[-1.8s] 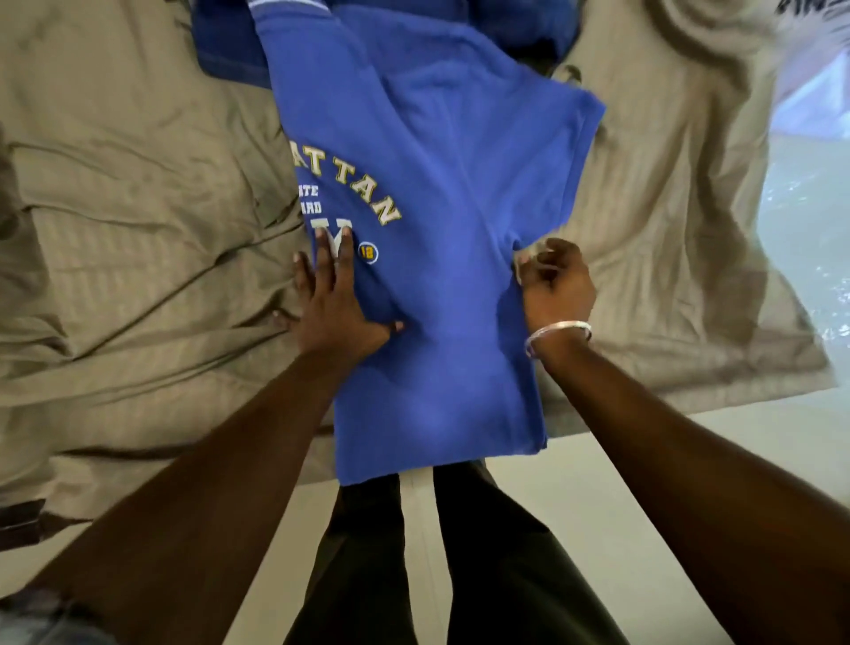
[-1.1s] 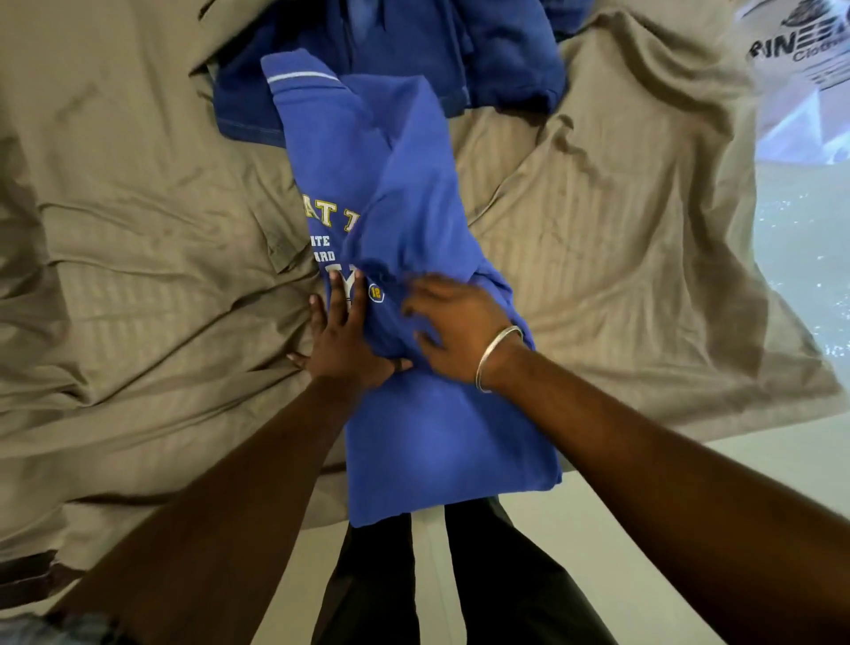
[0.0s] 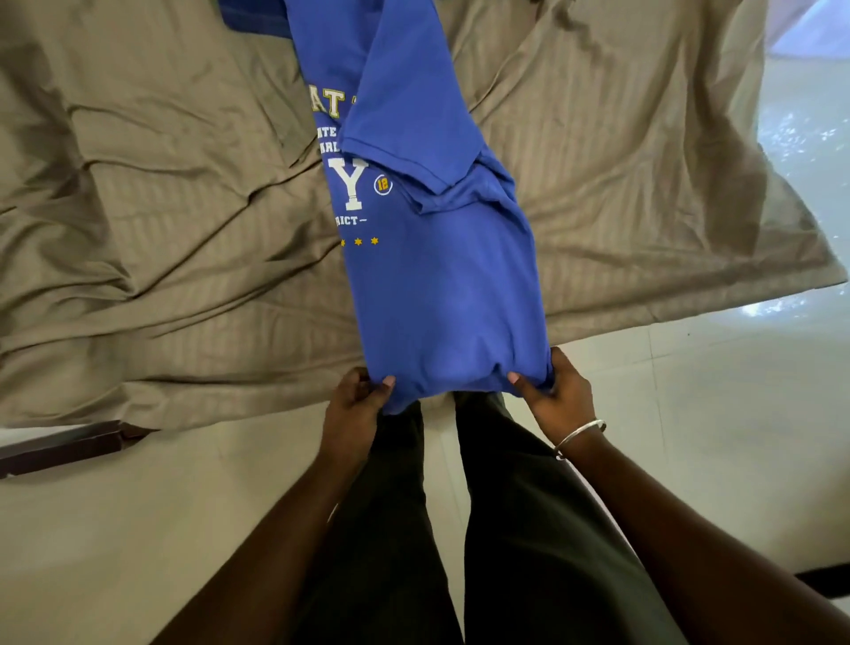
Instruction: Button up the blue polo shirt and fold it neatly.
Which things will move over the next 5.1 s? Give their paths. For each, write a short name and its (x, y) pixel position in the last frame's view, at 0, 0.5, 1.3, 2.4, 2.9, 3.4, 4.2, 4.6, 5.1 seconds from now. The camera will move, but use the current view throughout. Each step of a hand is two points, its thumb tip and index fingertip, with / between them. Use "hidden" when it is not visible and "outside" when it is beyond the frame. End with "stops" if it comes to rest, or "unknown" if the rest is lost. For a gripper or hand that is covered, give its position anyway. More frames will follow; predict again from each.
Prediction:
blue polo shirt: (425, 193) (420, 201) (413, 186) (396, 136) (401, 146) (366, 148) (382, 154) stops
left hand: (391, 378)/(389, 376) (380, 388)/(394, 389) (367, 297)/(355, 310) (344, 176)/(331, 188) (282, 140)/(301, 143) (278, 135)/(278, 160) (367, 126)/(356, 96) stops
right hand: (508, 375)/(528, 364) (539, 343)/(564, 333) (517, 267)/(527, 279) (480, 151)/(502, 157) (515, 106)/(495, 140) (453, 125)/(447, 152) (461, 107)/(463, 124) (419, 216)/(426, 208) (423, 129)/(454, 138)

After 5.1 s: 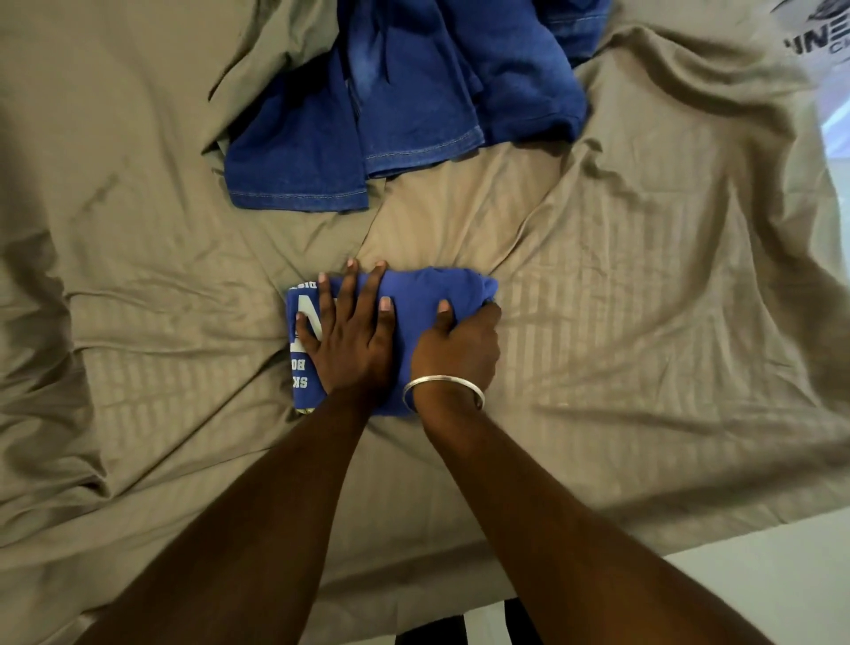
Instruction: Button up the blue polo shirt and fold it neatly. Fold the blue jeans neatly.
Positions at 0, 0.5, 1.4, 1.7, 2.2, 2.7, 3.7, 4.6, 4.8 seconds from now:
blue polo shirt: (402, 339) (388, 349) (84, 443) outside outside outside stops
blue jeans: (418, 86) (418, 86) (418, 86) (418, 86) (418, 86) (418, 86) (431, 51) (479, 265) (470, 271)
left hand: (383, 300)/(373, 259) (296, 321)/(298, 332) (29, 401)/(88, 391) outside outside outside (359, 285)/(275, 183) (351, 278)/(287, 186) (319, 258)/(288, 188)
right hand: (447, 297)/(481, 298) (483, 281)/(476, 304) (172, 385)/(213, 342) outside outside (19, 435)/(14, 422) (436, 97)/outside (464, 199)/(476, 172) (383, 115)/(436, 161)

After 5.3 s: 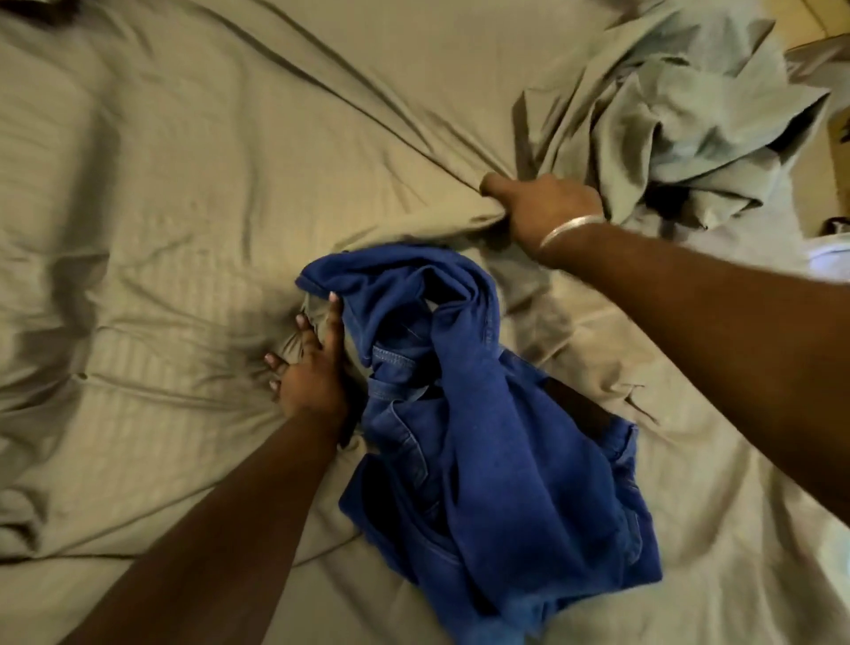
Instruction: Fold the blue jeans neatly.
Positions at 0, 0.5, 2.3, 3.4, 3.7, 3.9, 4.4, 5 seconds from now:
khaki trousers: (651, 133) (714, 261) (841, 469) stops
right hand: (514, 207)/(488, 185) (766, 372)/(784, 360) unknown

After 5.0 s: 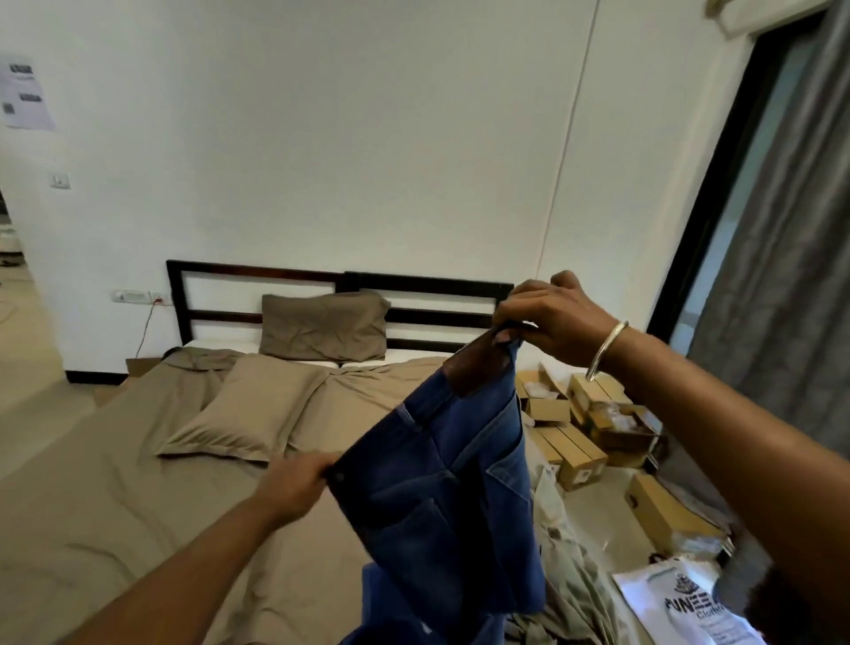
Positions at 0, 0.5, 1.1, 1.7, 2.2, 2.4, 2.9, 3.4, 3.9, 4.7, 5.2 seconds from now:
blue jeans: (445, 512) (398, 381) (402, 392) (400, 402) (412, 397) (410, 411) (448, 427) (421, 426) (413, 412) (389, 403) (379, 401)
left hand: (334, 472)/(361, 466) (281, 183)/(299, 181) (255, 204)/(246, 211) (312, 235)/(289, 214) (342, 259)/(401, 182) (395, 290)/(448, 225) (375, 290)/(383, 250) (355, 257)/(364, 257) (380, 310)/(380, 285) (358, 256)/(345, 244) (314, 357)/(321, 352)
right hand: (504, 331)/(499, 326) (565, 267)/(554, 260) (514, 244)/(525, 241) (481, 284)/(479, 278) (499, 264)/(484, 262) (472, 256)/(452, 252) (520, 246)/(500, 233) (487, 263)/(479, 258) (480, 257)/(482, 248) (432, 241)/(421, 238) (408, 376)/(397, 368)

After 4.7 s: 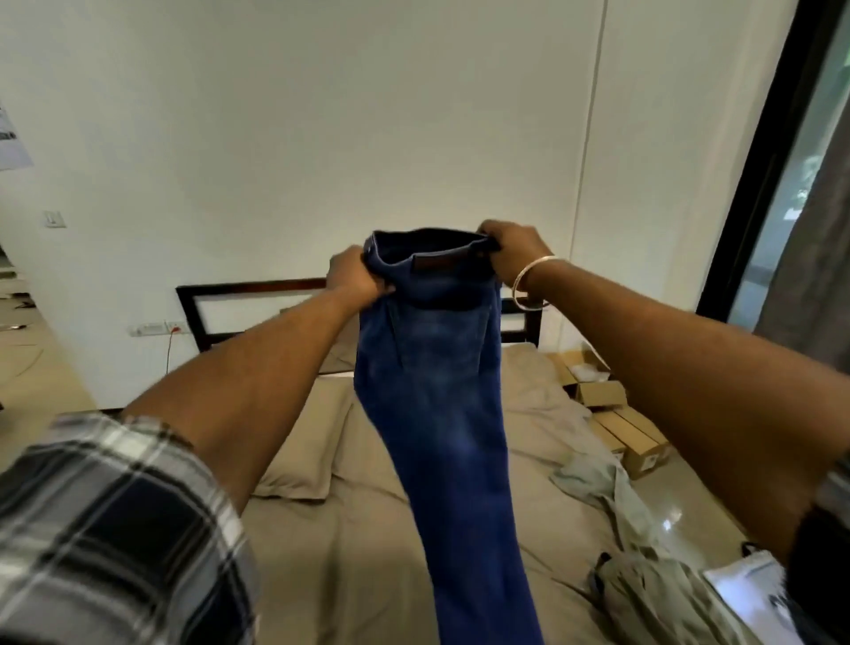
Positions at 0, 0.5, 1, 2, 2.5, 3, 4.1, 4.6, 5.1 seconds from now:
blue jeans: (445, 439) (430, 432) outside outside outside outside outside outside outside
left hand: (396, 285)/(377, 270) (361, 429)/(369, 418) outside (439, 640)/(433, 609) (418, 512)/(410, 497) (400, 475)/(390, 478) (410, 634)/(418, 612) outside outside
right hand: (493, 254)/(477, 251) (486, 438)/(471, 430) outside (462, 607)/(456, 594) (464, 551)/(465, 528) (463, 551)/(466, 530) (466, 574)/(462, 583) outside/(458, 637) outside

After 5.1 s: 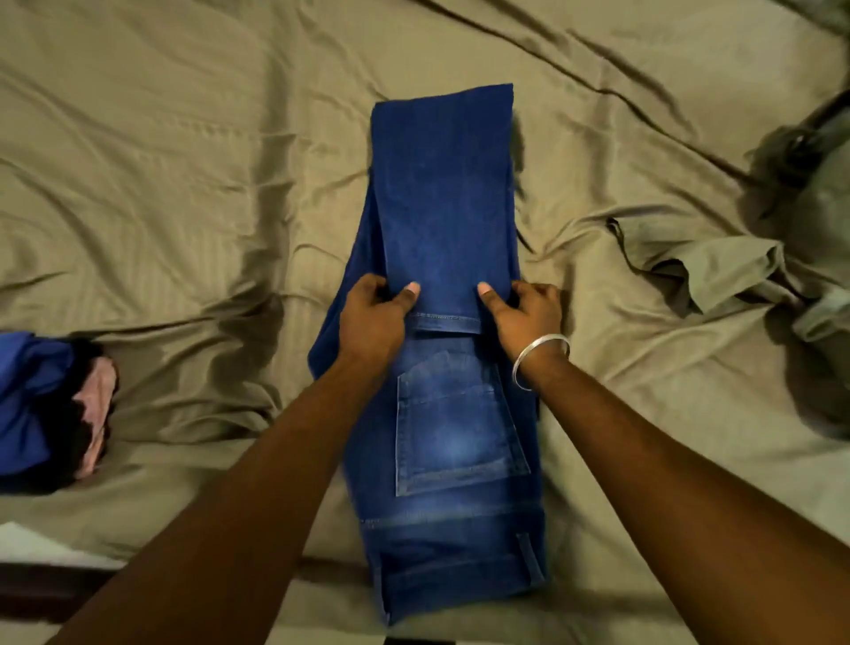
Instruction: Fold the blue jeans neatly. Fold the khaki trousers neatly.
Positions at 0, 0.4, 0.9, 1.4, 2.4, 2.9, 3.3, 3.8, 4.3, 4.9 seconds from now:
blue jeans: (438, 352) (435, 367) (436, 378) (439, 382) (469, 434) (432, 480) (435, 484) (273, 454) (240, 455) (280, 454)
left hand: (416, 281)/(406, 294) (393, 509)/(383, 501) (394, 571)/(372, 531) (441, 407)/(412, 366) (472, 403)/(481, 373) (449, 583)/(449, 559) (392, 456)/(387, 444) (213, 382)/(224, 385) (188, 447)/(161, 424) (581, 407)/(576, 331)
right hand: (475, 285)/(491, 296) (477, 486)/(499, 463) (517, 556)/(527, 518) (486, 420)/(495, 380) (539, 340)/(550, 300) (479, 475)/(534, 441) (488, 465)/(522, 466) (342, 438)/(384, 431) (292, 500)/(333, 442) (611, 390)/(623, 361)

